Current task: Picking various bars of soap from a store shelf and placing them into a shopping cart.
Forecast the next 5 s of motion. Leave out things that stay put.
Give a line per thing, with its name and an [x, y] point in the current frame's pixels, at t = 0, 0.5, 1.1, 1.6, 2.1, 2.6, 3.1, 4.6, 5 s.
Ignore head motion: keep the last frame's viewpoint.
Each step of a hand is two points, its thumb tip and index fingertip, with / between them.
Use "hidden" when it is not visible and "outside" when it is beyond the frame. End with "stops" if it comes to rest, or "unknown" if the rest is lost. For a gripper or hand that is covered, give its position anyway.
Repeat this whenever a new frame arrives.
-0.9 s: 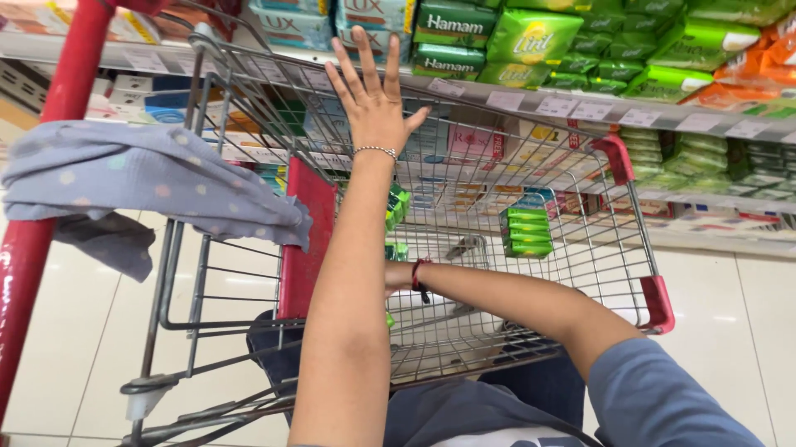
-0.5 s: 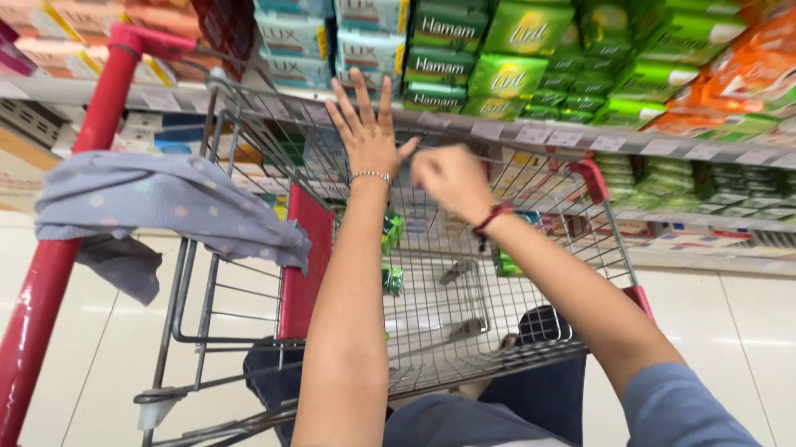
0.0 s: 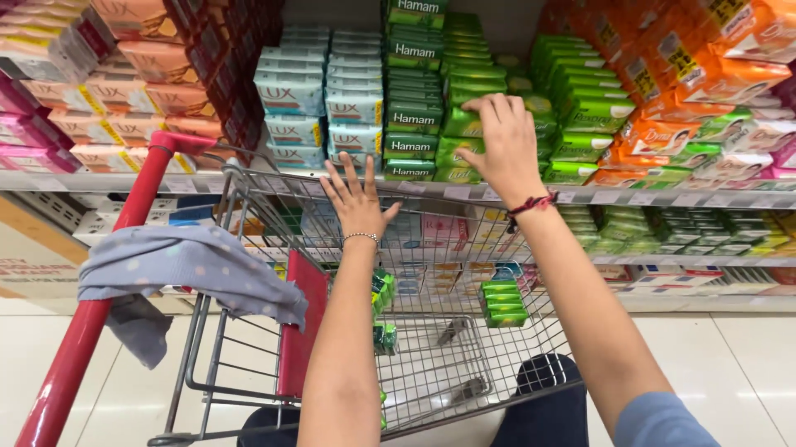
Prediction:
light green Liril soap multipack: [470, 114] [500, 165] [491, 278] [496, 283] stops
light green Liril soap multipack: [458, 154] [458, 154] [458, 154] [458, 154] [464, 162] [505, 257] [518, 282] stops
light green Liril soap multipack: [455, 175] [455, 175] [455, 175] [455, 175] [455, 175] [455, 175] [455, 175] [525, 338] [512, 365]
left hand: [401, 206]/[366, 155] [398, 207]/[361, 156] [387, 202]/[364, 171] [398, 207]/[375, 171] [395, 206]/[369, 170] [392, 207]/[367, 173] stops
right hand: [461, 151]/[468, 109] [497, 209]/[507, 180] [507, 291]/[507, 282] [451, 166]/[460, 141] [465, 185]/[464, 151] [510, 277]/[505, 246] [499, 257]/[519, 258] [537, 329]/[528, 314] [467, 228]/[467, 223]

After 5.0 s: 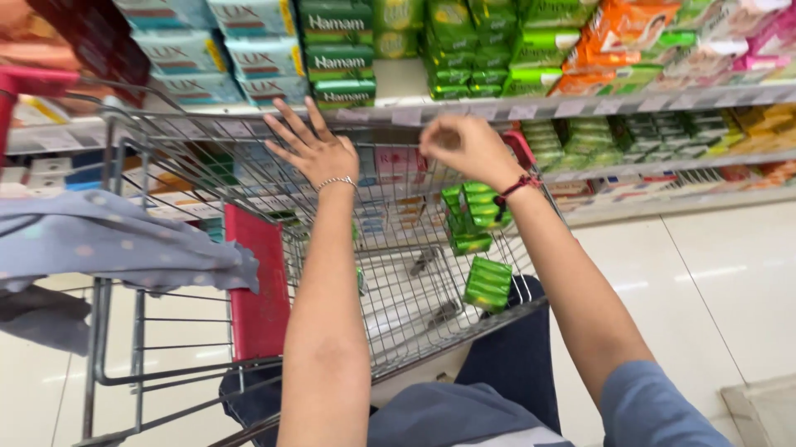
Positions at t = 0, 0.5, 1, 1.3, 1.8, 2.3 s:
dark green Hamam soap multipack: [337, 21] [330, 15] [362, 161] [394, 250] [364, 254] [364, 254]
left hand: [337, 135]/[302, 97] [347, 137]/[311, 96] [329, 170]/[306, 107] [312, 164]/[310, 114] [325, 160]/[306, 107] [325, 164]/[304, 106]
right hand: [429, 151]/[428, 145] [334, 55]/[331, 8] [385, 177]/[384, 144] [391, 258]/[387, 237] [332, 167]/[345, 161] [344, 97]/[336, 64]

